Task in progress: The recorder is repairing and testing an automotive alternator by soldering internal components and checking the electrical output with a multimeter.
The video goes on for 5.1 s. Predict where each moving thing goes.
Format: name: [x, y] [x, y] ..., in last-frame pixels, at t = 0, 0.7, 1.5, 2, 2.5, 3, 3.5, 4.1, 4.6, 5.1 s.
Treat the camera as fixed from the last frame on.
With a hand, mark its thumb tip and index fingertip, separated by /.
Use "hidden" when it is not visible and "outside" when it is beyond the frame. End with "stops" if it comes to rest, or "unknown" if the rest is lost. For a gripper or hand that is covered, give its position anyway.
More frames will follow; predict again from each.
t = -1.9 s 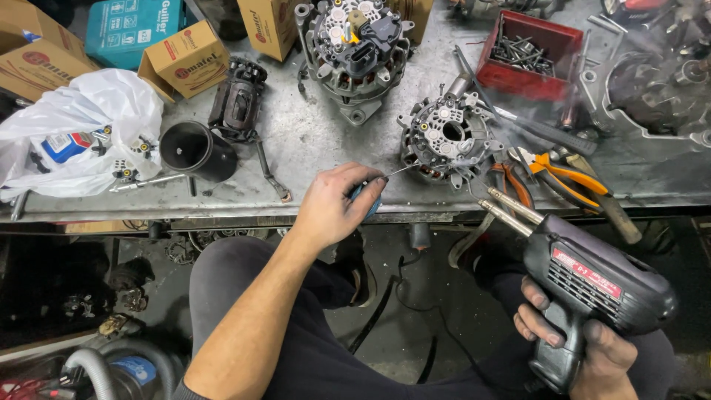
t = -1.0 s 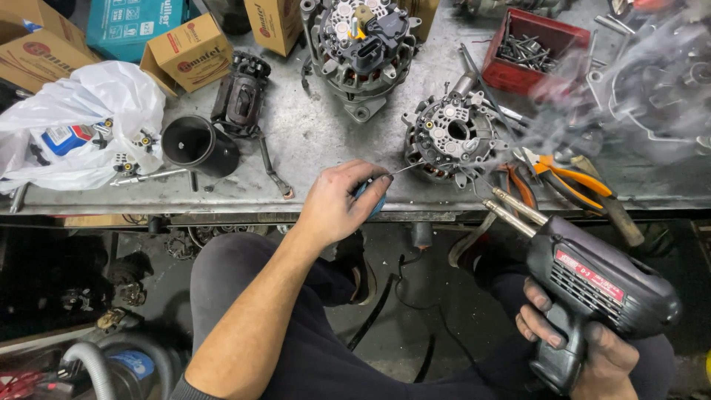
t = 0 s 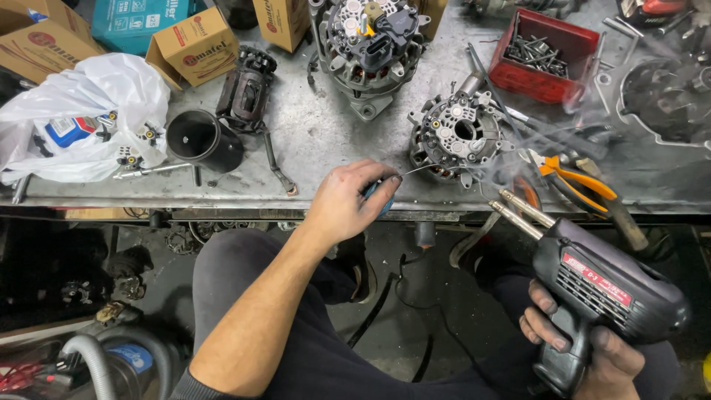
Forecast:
blue solder wire spool: [377, 193] [376, 190] [374, 189] [366, 163] [370, 161] stops
left hand: [394, 185]/[392, 176] [394, 187]/[394, 175] [394, 181]/[395, 165] [392, 185]/[406, 167] [391, 186]/[409, 165] stops

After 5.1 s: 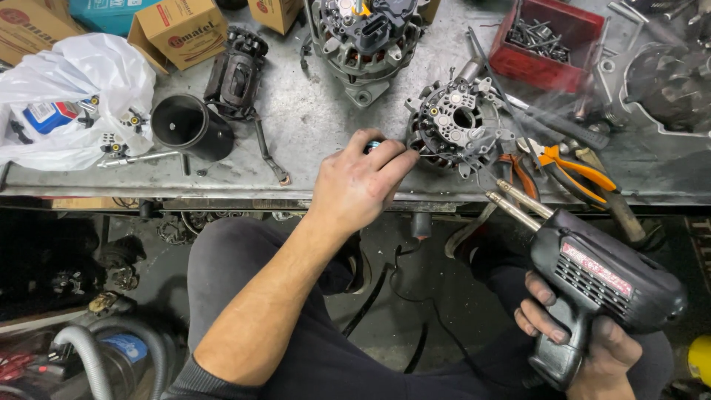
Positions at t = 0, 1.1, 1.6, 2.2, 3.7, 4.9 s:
blue solder wire spool: [372, 147] [372, 145] [376, 147] [376, 146] hidden [304, 143]
black soldering gun: [593, 274] [598, 279] [600, 280] [602, 279] [698, 295] outside
left hand: [398, 172]/[414, 153] [399, 173]/[413, 152] [401, 172]/[417, 152] [403, 172]/[417, 151] [356, 154]/[341, 145] [379, 145]/[363, 130]
right hand: [610, 327]/[555, 264] [615, 331]/[559, 268] [615, 331]/[561, 269] [616, 331]/[562, 269] [630, 335]/[632, 275] [704, 183]/outside

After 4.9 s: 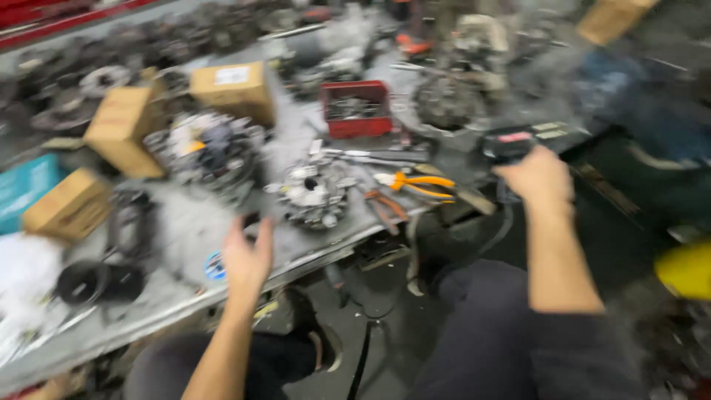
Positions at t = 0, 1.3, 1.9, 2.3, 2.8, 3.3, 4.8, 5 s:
black soldering gun: [520, 150] [424, 151] stops
alternator rear housing with copper stator: [312, 196] [317, 205] [324, 210] [316, 205] [314, 206] [320, 207] [322, 184] [320, 185]
left hand: [268, 220]/[257, 214] [263, 189]/[305, 184] [271, 179]/[313, 183] [270, 177]/[309, 184] [272, 177]/[304, 186] [276, 180]/[303, 185] [260, 179]/[320, 197] [262, 180]/[321, 197]
right hand: [495, 174]/[525, 157] [378, 161]/[342, 154] [384, 163]/[358, 165] [367, 160]/[343, 162] [363, 172]/[351, 167] [373, 175]/[362, 166] [387, 180]/[385, 210] [383, 184]/[381, 215]

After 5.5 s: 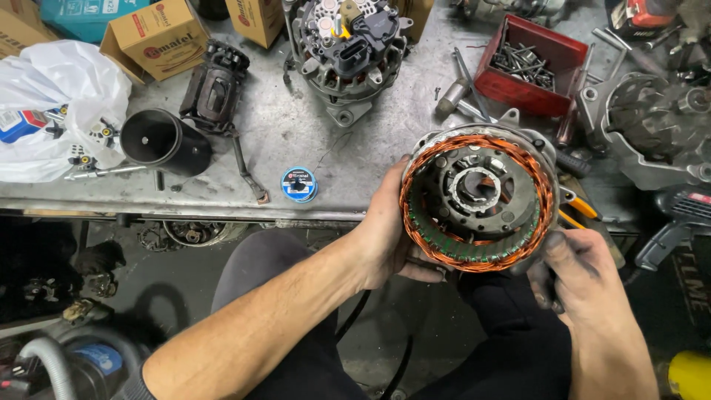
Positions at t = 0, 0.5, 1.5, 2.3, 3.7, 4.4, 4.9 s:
alternator rear housing with copper stator: [480, 197] [485, 199] [492, 204] [495, 202] [504, 205] [534, 208] [548, 216]
left hand: [403, 159]/[457, 201] [405, 160]/[459, 198] [409, 160]/[455, 187] [409, 157]/[456, 181] [427, 207]/[441, 144] [459, 247]/[452, 140] [476, 274]/[465, 149]
right hand: [559, 238]/[528, 261] [567, 245]/[533, 259] [573, 259]/[546, 267] [574, 258]/[545, 256] [600, 245]/[531, 161] [595, 323]/[537, 224] [603, 340]/[543, 244]

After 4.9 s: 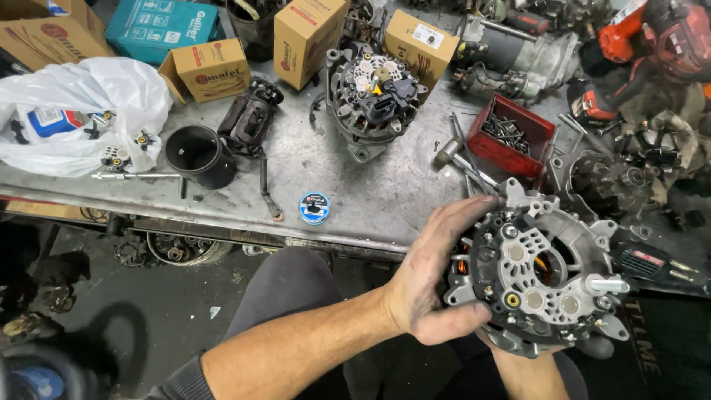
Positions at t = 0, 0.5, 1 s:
alternator rear housing with copper stator: [535, 272] [525, 269] [489, 264]
left hand: [480, 316]/[475, 208] [490, 304]/[470, 204] [467, 261]/[438, 213]
right hand: [580, 392]/[524, 300] [620, 321]/[544, 231] [559, 265]/[497, 233]

